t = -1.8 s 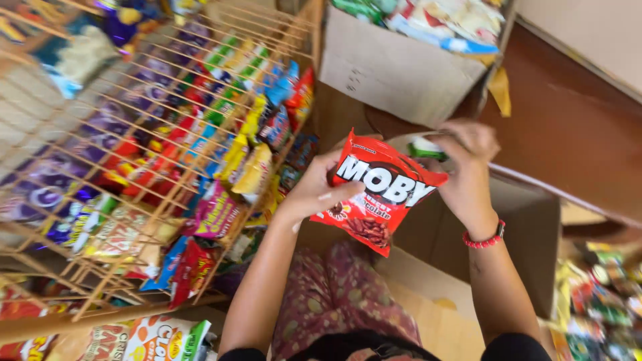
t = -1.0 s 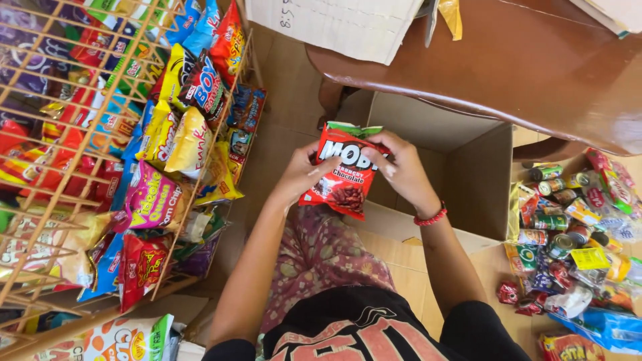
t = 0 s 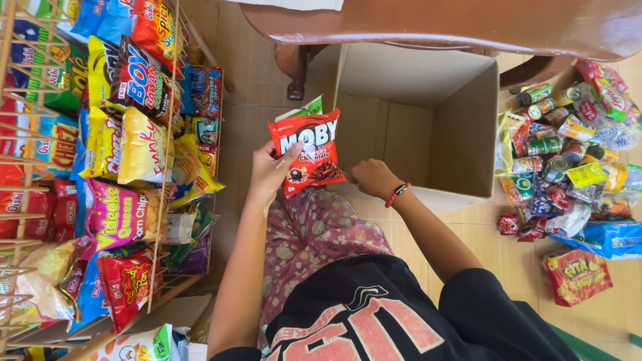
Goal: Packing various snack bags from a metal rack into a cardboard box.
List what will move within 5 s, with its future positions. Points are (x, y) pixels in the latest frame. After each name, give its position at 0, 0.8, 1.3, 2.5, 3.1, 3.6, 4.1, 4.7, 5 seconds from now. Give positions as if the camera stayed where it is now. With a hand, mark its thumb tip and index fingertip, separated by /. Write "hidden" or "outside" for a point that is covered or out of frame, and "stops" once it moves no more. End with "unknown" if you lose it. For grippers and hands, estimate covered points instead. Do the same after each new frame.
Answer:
red Moby chocolate snack bag: (308, 150) (393, 138) (411, 113) (370, 88) stops
green and white Clover Chips bag: (305, 109) (418, 80) (372, 79) (395, 89) (412, 62) (386, 65) (379, 81) (309, 134) (309, 134)
left hand: (300, 145)/(300, 141) (388, 133)/(385, 117) (342, 112)/(342, 107) (369, 118)/(378, 115) (367, 121)/(375, 103) (363, 125)/(370, 106) (363, 124)/(371, 112) (262, 118)/(268, 106) (98, 157)/(104, 133)
right hand: (358, 182)/(352, 175) (439, 124)/(431, 102) (417, 111)/(425, 101) (388, 118)/(379, 106) (393, 105)/(390, 99) (373, 100)/(380, 89) (383, 110)/(381, 109) (370, 83)/(377, 70) (269, 71)/(269, 53)

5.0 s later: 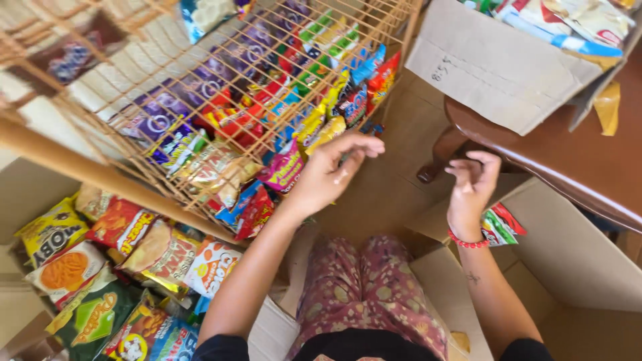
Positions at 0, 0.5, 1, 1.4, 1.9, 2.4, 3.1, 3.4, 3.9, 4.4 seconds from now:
blue Fishda snack bag: (209, 15) (209, 15) (193, 18) (192, 48) (228, 50) (247, 53) (355, 107) (409, 194) (434, 281) (439, 235)
maroon Boy Bawang snack bag: hidden outside outside outside outside (318, 5) (335, 21) (422, 142) (472, 236) (504, 268)
left hand: (363, 157)/(381, 148) (229, 117)/(229, 100) (222, 114)/(211, 100) (220, 111)/(186, 77) (245, 89)/(195, 40) (259, 92)/(215, 42) (324, 127)/(343, 100) (391, 204)/(389, 175) (419, 266)/(426, 263) (419, 233)/(423, 231)
right hand: (464, 165)/(475, 155) (264, 77)/(249, 68) (193, 24)/outside (214, 32)/(201, 10) (299, 26)/(285, 3) (327, 38)/outside (374, 12)/(376, 2) (441, 124)/(443, 117) (482, 224)/(478, 227) (513, 275)/(525, 263)

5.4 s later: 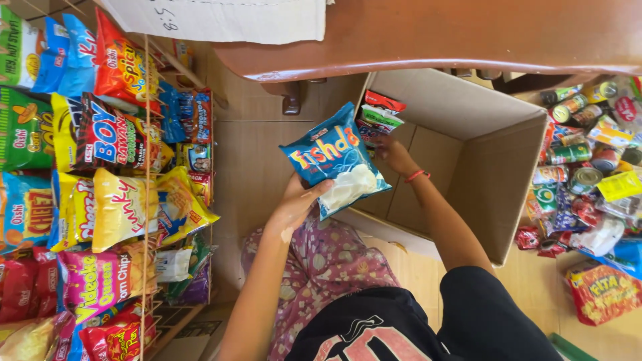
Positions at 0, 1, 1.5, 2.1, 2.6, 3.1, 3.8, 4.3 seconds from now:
blue Fishda snack bag: (334, 162) (352, 183) (348, 183) (356, 187) stops
left hand: (329, 180)/(321, 159) (351, 164)/(355, 142) (347, 163)/(352, 145) (249, 149)/(256, 133) outside outside outside outside
right hand: (378, 153)/(374, 136) (357, 189)/(360, 173) (357, 199)/(356, 183) (330, 105)/(319, 95) outside outside outside outside

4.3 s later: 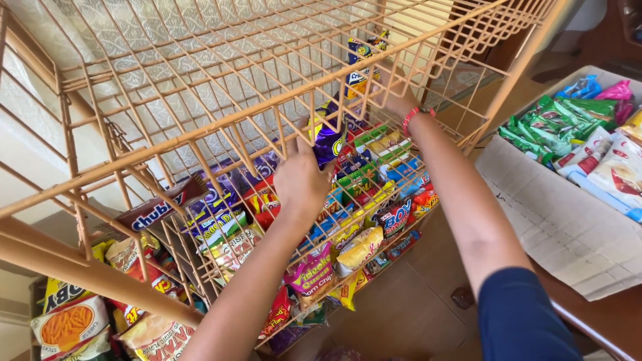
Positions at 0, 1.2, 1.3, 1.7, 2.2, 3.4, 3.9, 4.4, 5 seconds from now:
purple Cheese Ring snack bag: (327, 132) (419, 192) (449, 215) (530, 343) outside outside outside outside outside
blue and yellow corn snack bag: (363, 68) (452, 129) (481, 150) (580, 289) outside outside outside outside outside
left hand: (334, 165)/(298, 119) (379, 219)/(403, 167) (404, 242)/(440, 192) (504, 351)/(541, 316) outside outside outside outside outside
right hand: (376, 86)/(373, 74) (475, 159)/(483, 123) (506, 187)/(530, 145) outside/(590, 326) outside outside outside outside outside

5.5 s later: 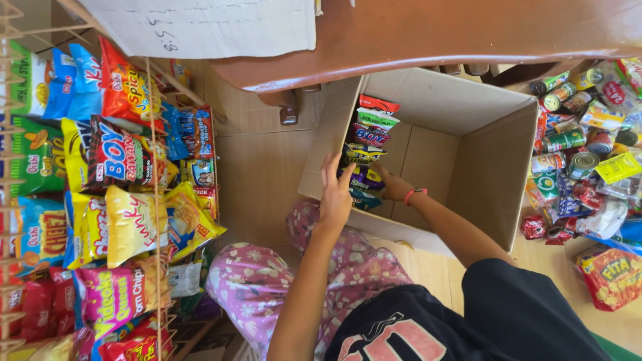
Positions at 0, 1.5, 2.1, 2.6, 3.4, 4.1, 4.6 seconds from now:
large open brown cardboard box: (426, 160) (367, 128) (386, 126) (397, 120) stops
purple Cheese Ring snack bag: (367, 178) (344, 163) stops
left hand: (343, 187)/(356, 166) (297, 175)/(289, 138) (307, 176)/(297, 135) (325, 191)/(312, 158) outside outside (192, 351)/(150, 356)
right hand: (377, 194)/(373, 164) (385, 171)/(377, 154) (388, 174)/(390, 173) (397, 169)/(397, 168) (184, 336)/(171, 341) outside (174, 339)/(150, 301)

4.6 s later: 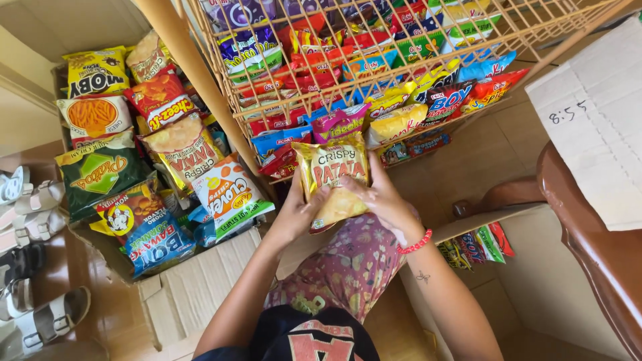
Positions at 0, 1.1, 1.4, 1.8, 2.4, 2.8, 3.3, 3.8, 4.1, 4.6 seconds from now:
gold Crispy Patata snack bag: (334, 180) (403, 215) (505, 267) (575, 356) (507, 313) (485, 307) (472, 298) (536, 266) (546, 270) (545, 279)
red Bread Pan snack bag: (281, 160) (376, 180) (474, 220) (528, 254) (513, 246) (513, 245) (514, 246) (512, 250) (516, 249) (514, 257)
left hand: (327, 189)/(310, 157) (360, 173)/(357, 173) (471, 225)/(475, 204) (519, 253)/(517, 240) (507, 244)/(503, 229) (507, 241)/(502, 226) (507, 241)/(503, 228) (508, 247)/(502, 232) (511, 245)/(505, 230) (507, 255)/(509, 237)
right hand: (347, 178)/(354, 147) (413, 225)/(415, 195) (513, 272)/(517, 251) (573, 357)/outside (502, 315)/(520, 303) (485, 316)/(508, 309) (469, 309)/(479, 295) (538, 282)/(558, 274) (544, 285)/(554, 275) (488, 288)/(519, 276)

